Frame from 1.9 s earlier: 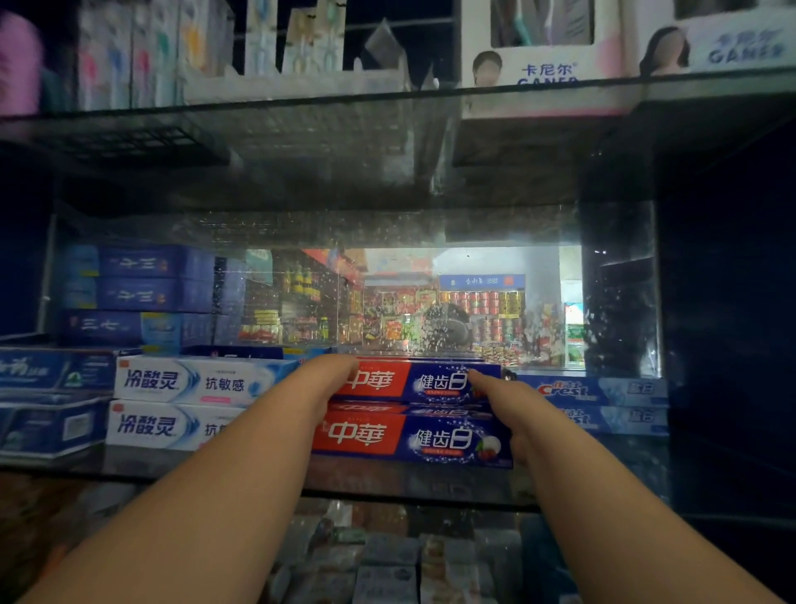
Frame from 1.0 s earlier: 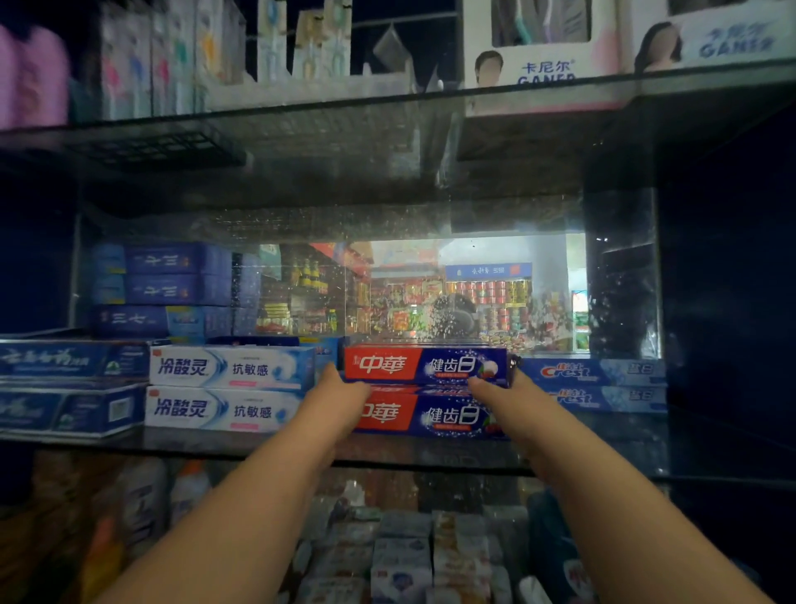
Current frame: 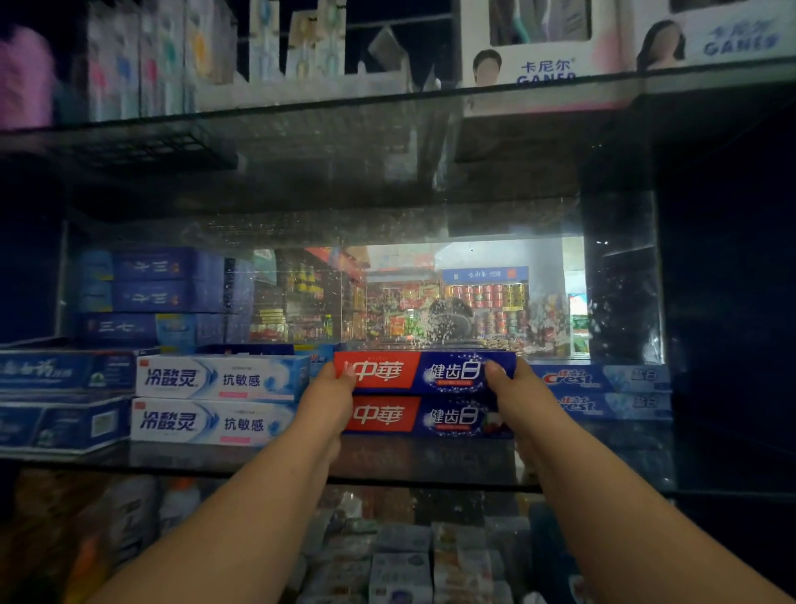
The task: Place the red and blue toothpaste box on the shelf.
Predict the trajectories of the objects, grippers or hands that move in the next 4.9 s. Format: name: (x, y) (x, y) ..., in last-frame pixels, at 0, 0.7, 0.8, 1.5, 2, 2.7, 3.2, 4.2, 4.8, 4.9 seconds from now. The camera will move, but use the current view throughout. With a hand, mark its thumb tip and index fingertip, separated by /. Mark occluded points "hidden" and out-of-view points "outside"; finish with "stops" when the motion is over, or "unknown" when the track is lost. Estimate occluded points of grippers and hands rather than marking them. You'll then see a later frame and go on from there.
red and blue toothpaste box: (424, 371) (426, 358) (425, 376) (430, 326) (427, 334) (426, 343) stops
left hand: (348, 364)/(357, 362) (356, 368)/(355, 349) (357, 369)/(355, 360) (361, 319)/(359, 307) (352, 335)/(355, 328) (360, 333)/(365, 345) (363, 338)/(367, 344) (367, 337)/(360, 345) (360, 382)/(342, 385) (359, 388)/(339, 389)
right hand: (491, 358)/(492, 358) (483, 368)/(511, 341) (481, 372)/(506, 353) (483, 325)/(507, 300) (481, 332)/(484, 340) (485, 329)/(478, 352) (479, 345)/(485, 347) (483, 338)/(490, 338) (485, 387)/(507, 368) (480, 389)/(504, 367)

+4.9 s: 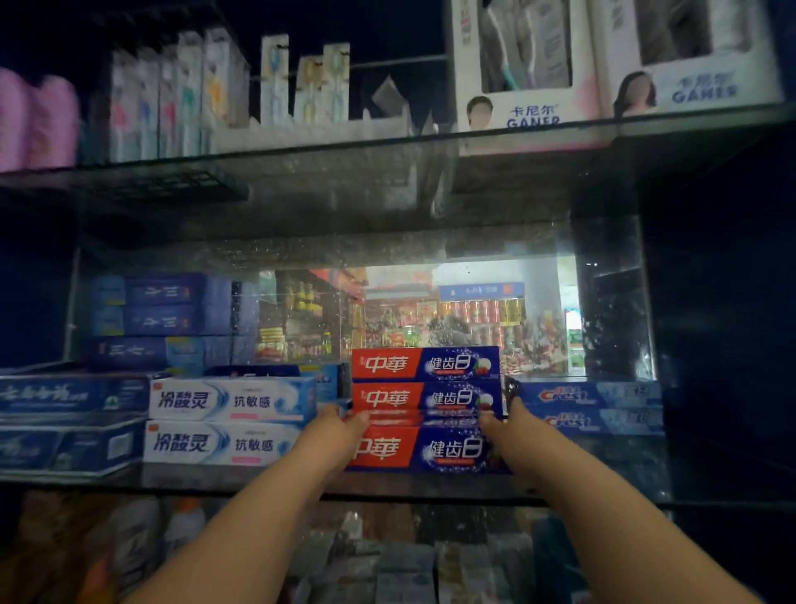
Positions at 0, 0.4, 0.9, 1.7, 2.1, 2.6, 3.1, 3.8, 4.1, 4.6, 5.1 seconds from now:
red and blue toothpaste box: (425, 364) (425, 364) (425, 364) (426, 363) (429, 363) (423, 350) (425, 334) (416, 320) (411, 303) (412, 315) (414, 321)
red and blue toothpaste box: (427, 397) (427, 397) (427, 397) (427, 396) (430, 397) (426, 386) (424, 369) (421, 354) (419, 338) (419, 348) (422, 355)
left hand: (365, 409)/(345, 409) (426, 404)/(407, 379) (450, 470)/(430, 407) (381, 380)/(380, 382) (384, 386)/(379, 393) (389, 364)/(376, 379) (376, 333)/(371, 365) (354, 319)/(364, 334) (349, 305)/(361, 326) (350, 312)/(360, 330) (352, 317)/(362, 333)
right hand: (480, 408)/(503, 386) (479, 370)/(495, 364) (478, 382)/(479, 384) (476, 401)/(487, 410) (483, 407)/(489, 413) (486, 369)/(486, 380) (485, 354)/(488, 363) (484, 350)/(475, 368) (483, 409)/(474, 404) (468, 424)/(470, 397) (481, 426)/(474, 406)

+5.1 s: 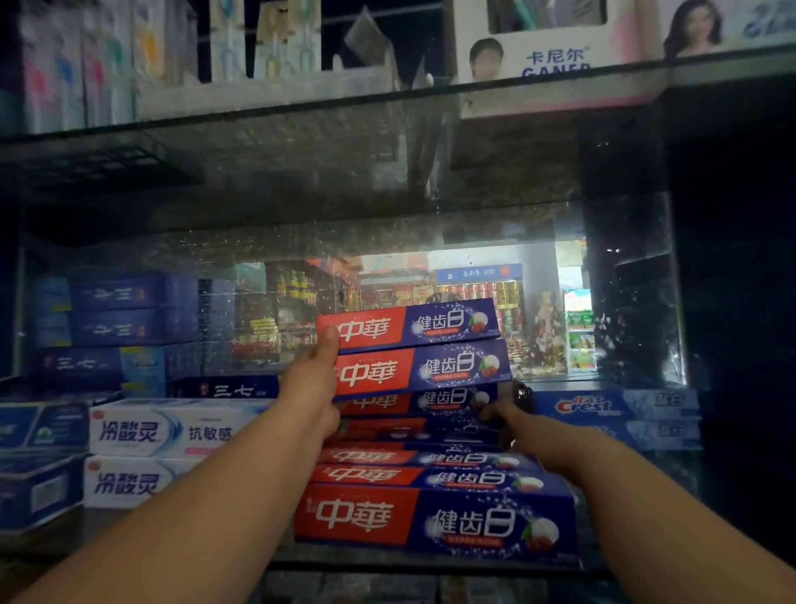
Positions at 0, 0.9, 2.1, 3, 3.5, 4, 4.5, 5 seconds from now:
red and blue toothpaste box: (408, 325) (406, 331) (420, 363) (416, 363) stops
red and blue toothpaste box: (418, 366) (416, 372) (420, 403) (418, 403) stops
red and blue toothpaste box: (430, 519) (430, 519) (430, 519) (430, 519) (430, 519) (417, 505) (415, 475) (412, 480)
red and blue toothpaste box: (420, 458) (420, 458) (420, 458) (420, 458) (420, 458) (420, 458) (415, 438) hidden
left hand: (333, 322)/(346, 341) (332, 322)/(340, 341) (354, 396)/(367, 400) (360, 394)/(367, 388) (357, 387)/(361, 391) (338, 484)/(345, 472) (347, 437)/(359, 443) (344, 460)/(347, 393)
right hand: (490, 449)/(480, 422) (506, 411)/(516, 422) (480, 402)/(499, 370) (475, 383)/(476, 358) (501, 368)/(488, 396) (493, 410)/(513, 415) (489, 404)/(496, 408) (429, 427)/(445, 404)

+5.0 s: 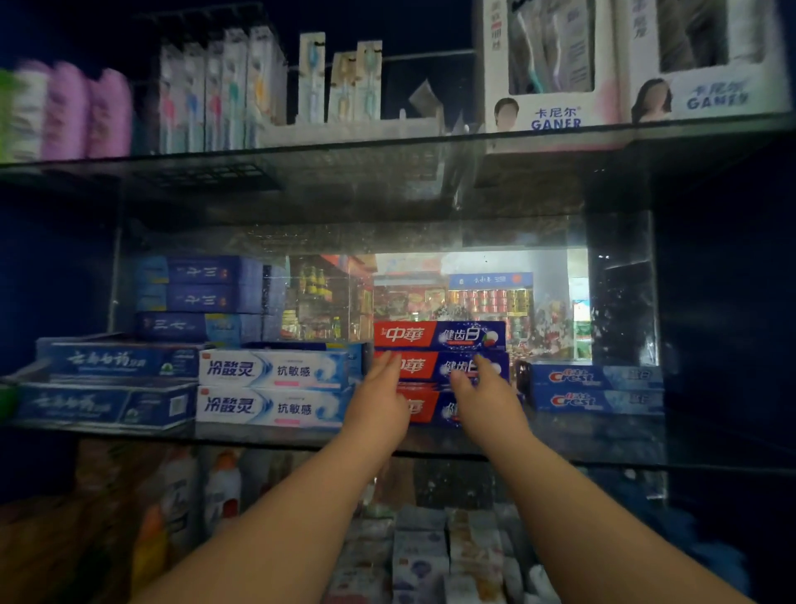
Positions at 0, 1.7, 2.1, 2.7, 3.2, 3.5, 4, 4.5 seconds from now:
pair of red and blue toothpaste boxes: hidden outside outside outside outside outside (409, 416) (457, 415)
right hand: (456, 364)/(466, 354) outside outside outside outside outside (501, 392)/(498, 338) (511, 420)/(520, 365)

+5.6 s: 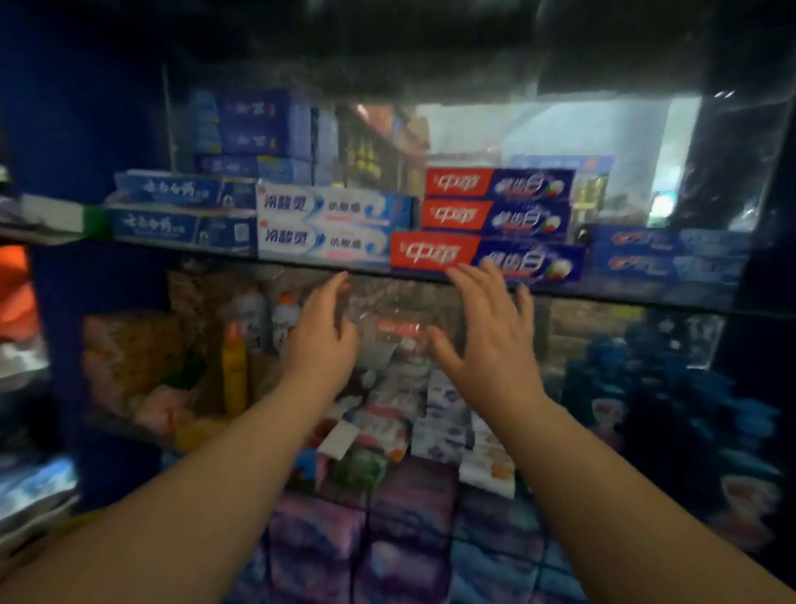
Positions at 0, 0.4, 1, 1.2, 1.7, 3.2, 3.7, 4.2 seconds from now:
pair of red and blue toothpaste boxes: outside outside outside outside outside (496, 194) (493, 213) (497, 214)
left hand: (345, 313)/(341, 266) outside outside outside outside (430, 188)/(422, 202) (414, 202)/(413, 202) (363, 259)/(345, 238)
right hand: (430, 322)/(452, 268) outside/(272, 578) outside outside outside (562, 200)/(559, 183) (556, 210)/(568, 172) (424, 296)/(433, 242)

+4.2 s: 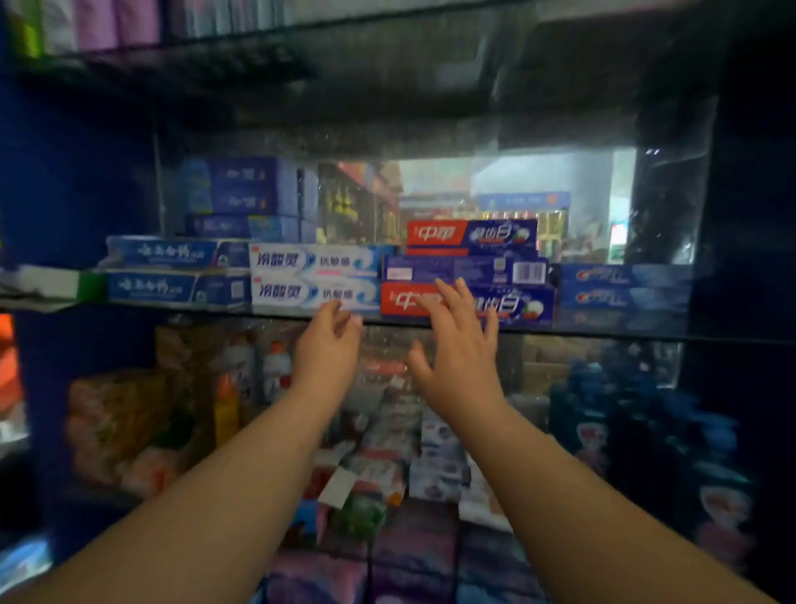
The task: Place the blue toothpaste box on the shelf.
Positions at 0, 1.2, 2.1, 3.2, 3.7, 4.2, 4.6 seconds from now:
blue Crest toothpaste box: hidden outside outside (346, 311) (707, 244) (670, 302) (649, 297)
left hand: (355, 313)/(337, 294) outside outside (351, 326)/(354, 300) (648, 257)/(597, 211) (633, 298)/(616, 292) (612, 303)/(595, 272)
right hand: (414, 344)/(418, 295) outside outside (376, 378)/(396, 286) (746, 290)/(718, 216) (695, 301)/(662, 284) (668, 296)/(651, 284)

